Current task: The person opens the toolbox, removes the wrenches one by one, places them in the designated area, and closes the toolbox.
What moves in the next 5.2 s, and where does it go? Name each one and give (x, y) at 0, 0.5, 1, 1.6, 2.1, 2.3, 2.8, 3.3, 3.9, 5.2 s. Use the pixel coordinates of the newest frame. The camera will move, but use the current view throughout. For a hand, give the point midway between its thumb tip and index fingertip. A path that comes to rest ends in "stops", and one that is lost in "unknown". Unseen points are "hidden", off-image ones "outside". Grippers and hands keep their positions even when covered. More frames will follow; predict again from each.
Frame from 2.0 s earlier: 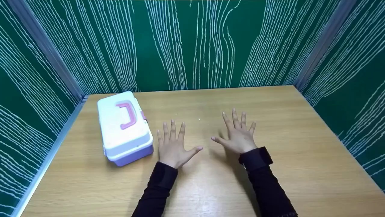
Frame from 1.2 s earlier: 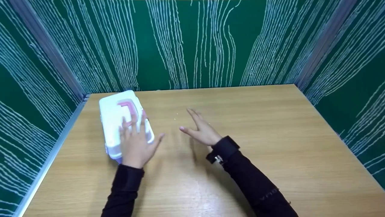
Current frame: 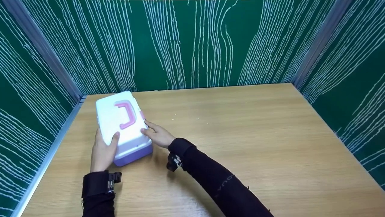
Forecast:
white and purple toolbox: (124, 129) (127, 129) (141, 128) (159, 128) (176, 128) (183, 129) (194, 130) (198, 131) stops
right hand: (152, 123) (154, 124) (167, 125) (184, 128) (202, 132) (208, 133) (221, 136) (225, 138) (228, 134) (225, 124)

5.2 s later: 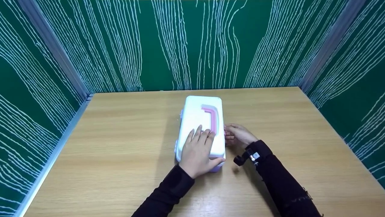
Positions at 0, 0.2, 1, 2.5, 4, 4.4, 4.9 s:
left hand: (227, 145) (227, 145) (227, 145) (227, 144) (227, 143) (225, 140) (216, 132)

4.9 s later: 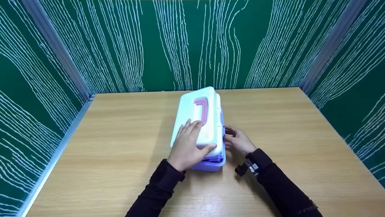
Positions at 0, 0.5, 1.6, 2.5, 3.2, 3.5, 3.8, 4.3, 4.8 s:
white and purple toolbox: (200, 133) (199, 133) (196, 132) (187, 132) (184, 132) (183, 133) stops
left hand: (217, 132) (208, 127) (177, 121) (145, 127) (144, 128) (144, 133) (140, 143) (142, 143) (145, 144)

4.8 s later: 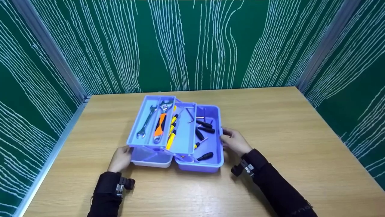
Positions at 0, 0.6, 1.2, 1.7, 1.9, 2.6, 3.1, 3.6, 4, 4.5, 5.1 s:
silver open-ended wrench: (147, 121) (147, 121) (147, 121) (147, 120) (148, 119) (148, 119) (143, 117) (141, 108) (167, 113) (203, 130) (210, 132)
left hand: (142, 145) (127, 125) (151, 105) (156, 121) (155, 123) (155, 124) (152, 118) (148, 106) (172, 114) (205, 136) (212, 139)
right hand: (227, 131) (226, 133) (226, 133) (225, 133) (225, 133) (226, 133) (225, 133) (228, 128) (229, 120) (211, 133) (211, 135)

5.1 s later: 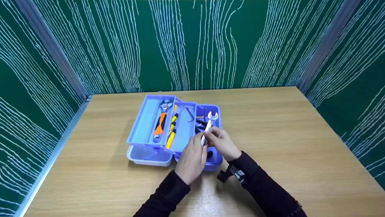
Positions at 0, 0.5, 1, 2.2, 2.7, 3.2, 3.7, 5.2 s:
silver open-ended wrench: (208, 130) (225, 125) (253, 117) (252, 128) (249, 131) (247, 134) stops
left hand: (212, 138) (187, 127) (143, 117) (141, 125) stops
right hand: (211, 134) (230, 126) (258, 116) (258, 126) (257, 131) (256, 139) (254, 137) (225, 128)

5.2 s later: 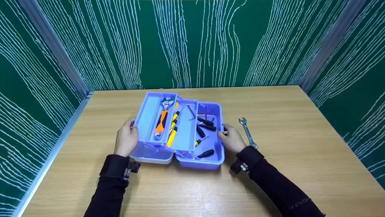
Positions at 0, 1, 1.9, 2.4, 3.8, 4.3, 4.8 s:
orange-handled adjustable wrench: (163, 118) (162, 118) (161, 117) (158, 110) (193, 117) (203, 126) (208, 129)
left hand: (143, 120) (174, 116) (172, 121) (172, 112) (198, 120) (209, 129) (213, 133)
right hand: (227, 127) (227, 128) (227, 128) (226, 128) (214, 121) (209, 125) (213, 126)

